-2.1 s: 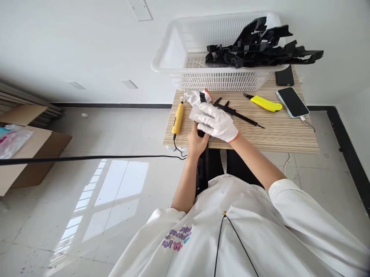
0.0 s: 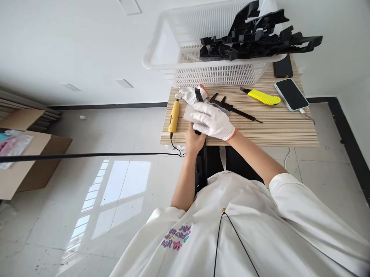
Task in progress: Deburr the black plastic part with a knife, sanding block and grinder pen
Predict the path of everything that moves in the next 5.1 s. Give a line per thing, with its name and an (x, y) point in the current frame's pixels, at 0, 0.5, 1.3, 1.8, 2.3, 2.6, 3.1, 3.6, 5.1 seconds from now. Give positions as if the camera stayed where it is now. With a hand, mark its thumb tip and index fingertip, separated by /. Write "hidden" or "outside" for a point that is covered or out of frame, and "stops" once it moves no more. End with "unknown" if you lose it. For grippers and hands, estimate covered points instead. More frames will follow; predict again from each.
long black plastic part: (200, 135) (203, 144) (200, 134) (199, 131) (199, 132) (200, 134) (200, 135) (200, 130) (200, 130)
white and grey-green sanding block: (191, 114) (190, 117) (193, 113) (197, 107) (194, 111) (191, 115) (191, 115) (207, 99) (195, 112)
right hand: (194, 125)/(190, 115) (195, 125)/(191, 116) (196, 124)/(193, 115) (197, 122)/(195, 112) (196, 123)/(194, 113) (196, 125)/(193, 116) (196, 125)/(194, 116) (212, 98)/(209, 94) (198, 109)/(204, 112)

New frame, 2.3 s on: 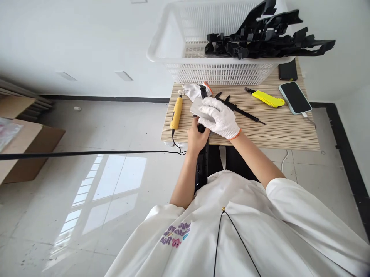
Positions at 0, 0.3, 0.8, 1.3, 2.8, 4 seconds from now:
white and grey-green sanding block: (198, 109) (196, 113) (195, 113) (212, 97) (200, 110) (199, 112)
right hand: (200, 121)/(199, 111) (200, 122)/(197, 114) (200, 123)/(198, 113) (218, 97)/(215, 92) (204, 107)/(209, 110) (203, 107)/(207, 117)

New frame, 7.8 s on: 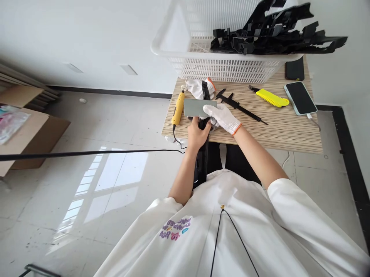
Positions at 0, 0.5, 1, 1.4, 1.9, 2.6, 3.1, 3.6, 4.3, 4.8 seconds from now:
long black plastic part: (202, 125) (203, 126) (203, 125) (202, 125) (202, 125) (208, 131) (190, 122) (203, 98) (214, 134) (214, 113)
white and grey-green sanding block: (199, 109) (203, 106) (206, 98) (206, 101) (203, 103) (211, 88) (221, 97) (208, 118) (209, 127) (214, 126)
left hand: (210, 121)/(204, 116) (210, 121)/(204, 117) (210, 121)/(204, 118) (210, 121)/(204, 118) (210, 121)/(204, 119) (210, 143)/(210, 132) (204, 141)/(200, 135) (213, 123)/(209, 124) (219, 135)/(216, 141) (220, 136)/(217, 139)
right hand: (205, 100)/(206, 111) (204, 103)/(206, 112) (205, 101)/(206, 112) (205, 102)/(207, 111) (204, 103)/(207, 113) (212, 92)/(210, 105) (223, 103)/(218, 118) (217, 124)/(218, 114) (218, 117)/(221, 120) (221, 114)/(223, 120)

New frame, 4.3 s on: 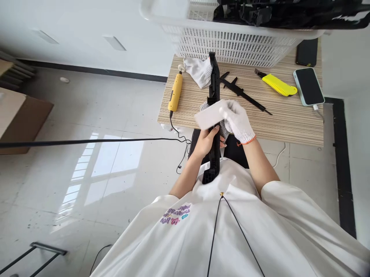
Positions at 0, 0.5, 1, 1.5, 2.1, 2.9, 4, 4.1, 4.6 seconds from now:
long black plastic part: (214, 123) (216, 100) (215, 102) (215, 101) (215, 99) (215, 101) (214, 100) (214, 96) (213, 99)
white and grey-green sanding block: (211, 115) (216, 114) (212, 120) (216, 115) (221, 108) (211, 114) (211, 114) (217, 106) (212, 113)
left hand: (220, 123)/(217, 130) (221, 125)/(218, 129) (221, 125)/(218, 130) (220, 124)/(219, 127) (220, 125)/(215, 121) stops

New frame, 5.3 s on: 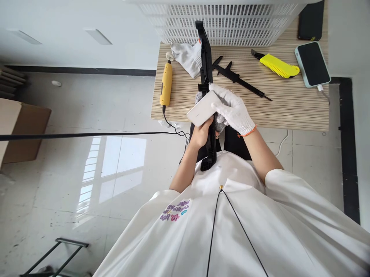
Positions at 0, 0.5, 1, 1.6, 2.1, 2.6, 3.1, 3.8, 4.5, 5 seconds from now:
white and grey-green sanding block: (204, 109) (206, 104) (208, 101) (205, 107) (206, 107) (207, 102) (210, 98) (213, 97) (205, 106) (201, 108)
right hand: (215, 96)/(213, 83) (215, 95)/(215, 82) (216, 95)/(215, 82) (213, 98)/(212, 85) (215, 97)/(214, 84) (217, 94)/(214, 84) (219, 93)/(218, 82) (224, 90)/(222, 82) (218, 93)/(216, 85) (211, 95)/(214, 98)

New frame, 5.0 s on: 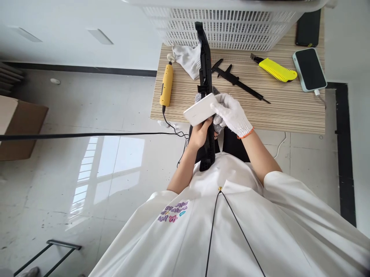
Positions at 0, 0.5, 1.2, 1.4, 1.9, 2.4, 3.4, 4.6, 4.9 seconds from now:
long black plastic part: (206, 92) (205, 90) (206, 93) (206, 96) (205, 92) (205, 93) (205, 85) stops

